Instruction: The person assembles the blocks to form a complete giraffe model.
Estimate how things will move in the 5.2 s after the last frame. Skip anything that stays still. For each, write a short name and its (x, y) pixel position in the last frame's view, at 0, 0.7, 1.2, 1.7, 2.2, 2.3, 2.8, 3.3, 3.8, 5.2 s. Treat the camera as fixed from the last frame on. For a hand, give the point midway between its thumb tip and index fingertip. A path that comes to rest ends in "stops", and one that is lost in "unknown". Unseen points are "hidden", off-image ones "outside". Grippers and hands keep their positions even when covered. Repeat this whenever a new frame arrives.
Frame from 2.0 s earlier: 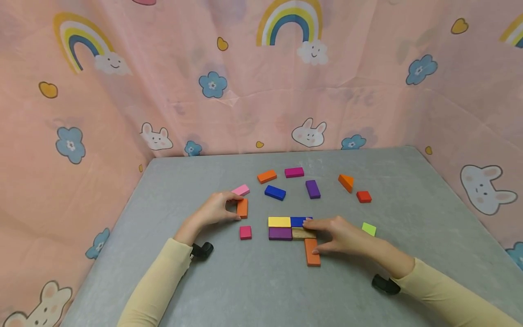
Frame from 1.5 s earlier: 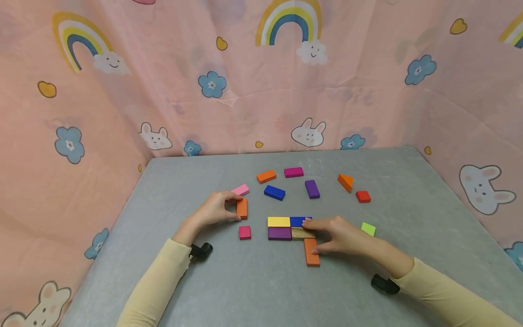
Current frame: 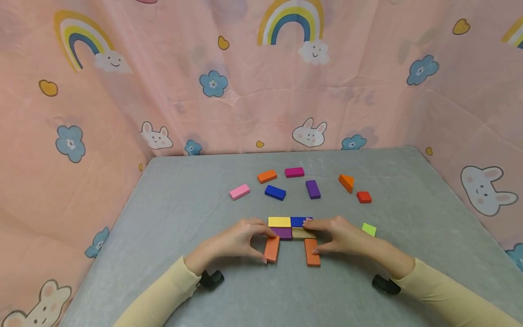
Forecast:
pink square block: (246, 233) (246, 233) (246, 233) (246, 233) (246, 233) (246, 233) (246, 233) (246, 233) (246, 233) (269, 263)
left hand: (280, 248) (276, 251) (275, 252) (277, 253) (278, 252) (279, 252) (279, 251) (277, 246) (252, 230) (274, 262)

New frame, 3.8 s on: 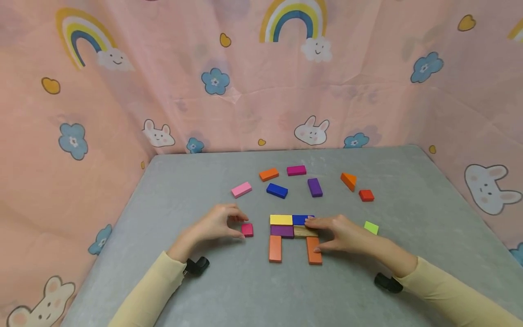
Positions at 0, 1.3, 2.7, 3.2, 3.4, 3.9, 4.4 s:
pink square block: (248, 231) (271, 261) (274, 268) stops
left hand: (254, 228) (276, 260) (275, 270) (276, 270) (276, 270) (277, 266) (283, 232)

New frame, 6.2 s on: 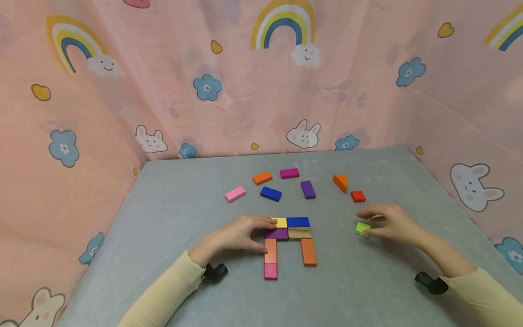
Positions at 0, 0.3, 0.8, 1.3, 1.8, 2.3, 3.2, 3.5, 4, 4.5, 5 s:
lime green square block: (363, 229) (363, 229) (363, 229) (337, 238) (318, 256) (311, 266) (316, 272) stops
right hand: (365, 226) (369, 231) (368, 231) (343, 239) (324, 257) (318, 267) (325, 269) stops

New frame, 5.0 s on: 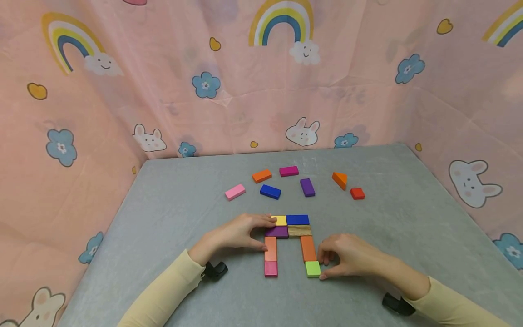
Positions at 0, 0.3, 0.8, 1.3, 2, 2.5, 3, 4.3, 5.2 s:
violet rectangular block: (307, 187) (307, 187) (307, 187) (307, 187) (307, 187) (307, 187) (307, 187) (317, 207) (317, 219)
right hand: (328, 269) (327, 269) (326, 269) (325, 269) (325, 248) (318, 196) (314, 184) (323, 206) (322, 221)

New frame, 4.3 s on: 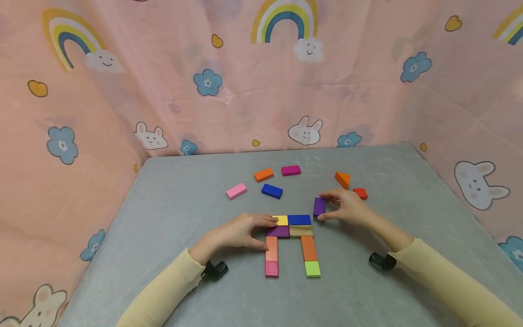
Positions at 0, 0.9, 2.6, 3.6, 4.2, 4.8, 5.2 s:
violet rectangular block: (320, 208) (320, 220) (320, 222) stops
right hand: (325, 206) (325, 222) (324, 224) (302, 184) (285, 191) (283, 189) (279, 192)

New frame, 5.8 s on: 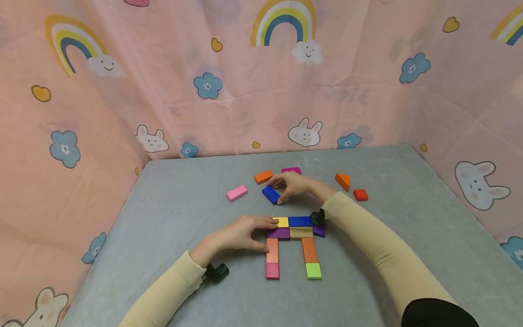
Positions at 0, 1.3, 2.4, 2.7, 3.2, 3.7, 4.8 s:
blue rectangular block: (271, 194) (323, 200) stops
right hand: (279, 193) (330, 199) (330, 203) (330, 203) (329, 203) (329, 197) (303, 168)

